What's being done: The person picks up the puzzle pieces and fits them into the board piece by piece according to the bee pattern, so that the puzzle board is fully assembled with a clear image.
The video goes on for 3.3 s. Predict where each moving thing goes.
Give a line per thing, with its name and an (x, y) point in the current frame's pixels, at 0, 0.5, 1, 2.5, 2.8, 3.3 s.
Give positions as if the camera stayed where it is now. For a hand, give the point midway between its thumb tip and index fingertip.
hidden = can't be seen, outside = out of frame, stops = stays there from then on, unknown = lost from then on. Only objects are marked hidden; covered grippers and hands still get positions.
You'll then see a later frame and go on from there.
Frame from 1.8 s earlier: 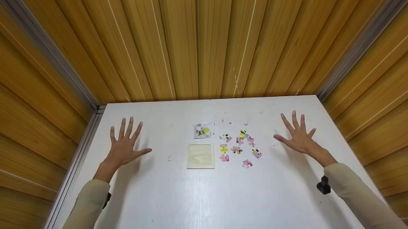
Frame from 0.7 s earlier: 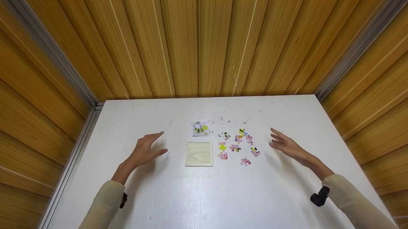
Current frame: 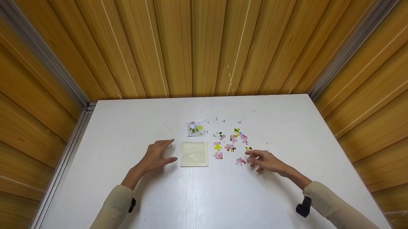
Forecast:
left hand: (179, 151) (186, 153) (189, 154) (193, 155) (191, 154) (189, 154)
right hand: (250, 160) (247, 162) (246, 163) (244, 164) (243, 164) (241, 159)

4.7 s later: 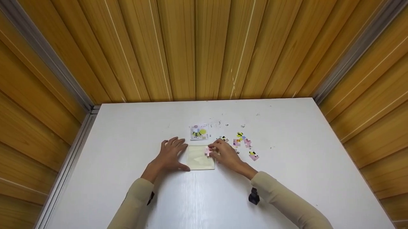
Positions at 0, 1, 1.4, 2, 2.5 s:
pink corner puzzle piece with red patch: (208, 151) (198, 154) (194, 152) (192, 149) (191, 149)
right hand: (212, 152) (202, 154) (199, 153) (196, 151) (196, 151)

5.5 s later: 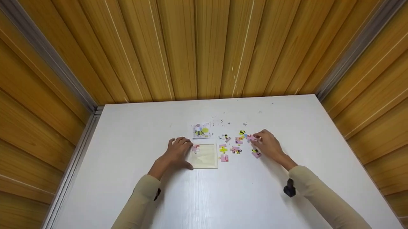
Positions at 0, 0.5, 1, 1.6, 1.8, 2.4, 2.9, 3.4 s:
pink edge puzzle piece: (252, 138) (241, 141) (225, 143) (214, 146) (210, 149) (202, 147) stops
right hand: (256, 141) (244, 143) (230, 146) (219, 149) (215, 151) (207, 150) (205, 149) (203, 150)

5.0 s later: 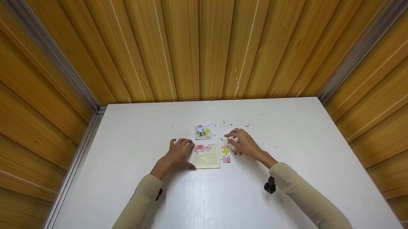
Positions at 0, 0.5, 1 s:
right hand: (230, 141) (235, 152) (229, 161)

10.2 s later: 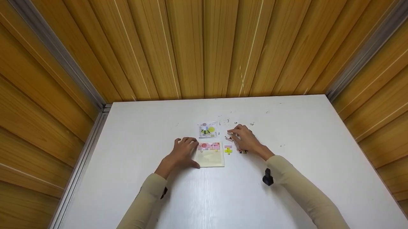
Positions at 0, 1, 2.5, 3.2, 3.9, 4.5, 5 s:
puzzle piece with black and white bee face: (230, 137) (230, 139) (217, 148) (207, 154) (202, 154) stops
right hand: (233, 137) (234, 140) (220, 149) (211, 155) (206, 155) stops

